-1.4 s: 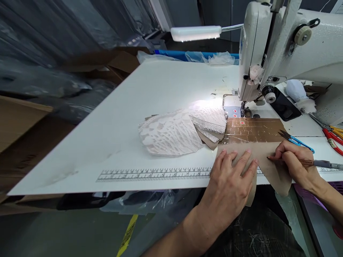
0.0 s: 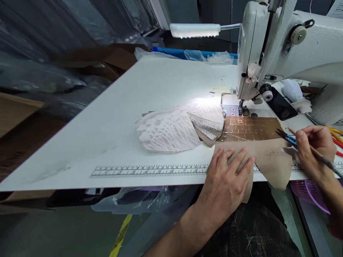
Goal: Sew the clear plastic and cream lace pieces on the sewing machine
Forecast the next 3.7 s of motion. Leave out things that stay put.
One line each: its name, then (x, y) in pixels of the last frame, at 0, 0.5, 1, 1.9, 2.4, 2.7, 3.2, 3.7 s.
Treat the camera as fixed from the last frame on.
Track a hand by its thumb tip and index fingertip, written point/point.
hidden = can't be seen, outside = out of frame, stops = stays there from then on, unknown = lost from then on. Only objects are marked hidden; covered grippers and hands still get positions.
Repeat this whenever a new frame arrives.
beige fabric piece with pen mark: (260, 159) (260, 163) (261, 149) (253, 159) stops
beige fabric piece: hidden hidden hidden hidden (198, 123) (210, 144) (172, 140) (194, 157)
pen: (316, 154) (313, 110) stops
pile of cream lace pieces: (178, 128) (178, 128) (194, 126) (172, 152) (200, 155) (199, 156) (208, 170) (204, 186)
left hand: (243, 172)/(253, 157) (266, 206)/(255, 162) (164, 115)/(161, 105) (174, 153)/(175, 172) (176, 122)/(162, 132) (189, 172)/(187, 174) (146, 147)/(136, 155) (181, 154)/(168, 145)
right hand: (300, 129)/(303, 133) (282, 163)/(269, 153) (264, 162)/(262, 146) (213, 151)/(172, 141) (225, 143)/(200, 137) (232, 161)/(211, 151) (232, 153)/(200, 136) (231, 157)/(201, 156)

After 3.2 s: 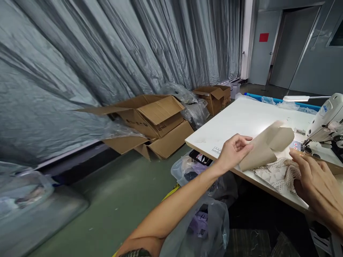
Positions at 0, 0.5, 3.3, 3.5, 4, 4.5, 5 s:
clear plastic bag: (201, 227) (201, 227) outside (225, 188) stops
beige fabric piece with pen mark: (332, 169) (332, 169) (332, 169) (332, 169) outside (318, 173) (302, 132)
beige fabric piece: (266, 146) (278, 160) hidden hidden hidden hidden hidden
pile of cream lace pieces: (279, 175) (277, 182) (267, 164) (272, 163) (264, 137) (260, 128) (256, 118)
left hand: (254, 145)/(245, 147) (271, 155)/(268, 148) (200, 209)/(204, 208) (273, 200)/(267, 157) (260, 140)/(268, 132) unknown
right hand: (300, 170)/(287, 150) (302, 171)/(281, 161) (299, 170)/(286, 165) (309, 171)/(290, 162) outside (295, 174)/(286, 164) (305, 163)/(295, 160)

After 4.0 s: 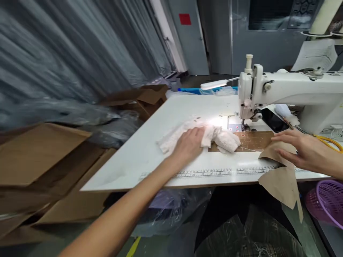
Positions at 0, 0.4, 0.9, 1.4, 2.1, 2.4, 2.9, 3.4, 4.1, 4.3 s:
beige fabric piece with pen mark: (281, 177) (242, 169) (226, 143) (224, 132) (227, 125) (228, 125) (228, 124) (227, 119) (227, 112) (230, 110)
pile of cream lace pieces: (201, 137) (194, 129) (186, 119) stops
right hand: (274, 147)/(268, 141) (234, 161)/(227, 155) (239, 147)/(233, 148) (243, 142)/(235, 142) (241, 141)/(234, 141) (242, 138)/(238, 138) (244, 136)/(240, 137) (244, 136)/(239, 134) stops

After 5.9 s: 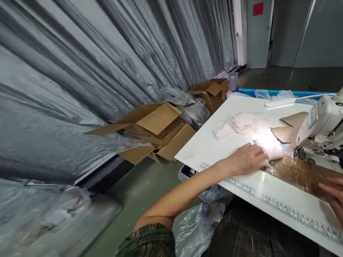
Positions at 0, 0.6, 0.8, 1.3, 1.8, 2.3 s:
cream lace piece: (269, 148) (277, 169) (275, 167) (294, 206) (293, 192) (298, 200)
left hand: (261, 165)/(263, 157) (267, 166)/(260, 160) (269, 164)/(267, 163) (289, 188)/(295, 173) (292, 178)/(304, 173) (293, 186)/(301, 181)
right hand: (328, 199)/(315, 187) (308, 178)/(294, 168) (283, 171)/(273, 151) (304, 194)/(294, 184) (301, 166)/(297, 159) (300, 180)/(296, 181)

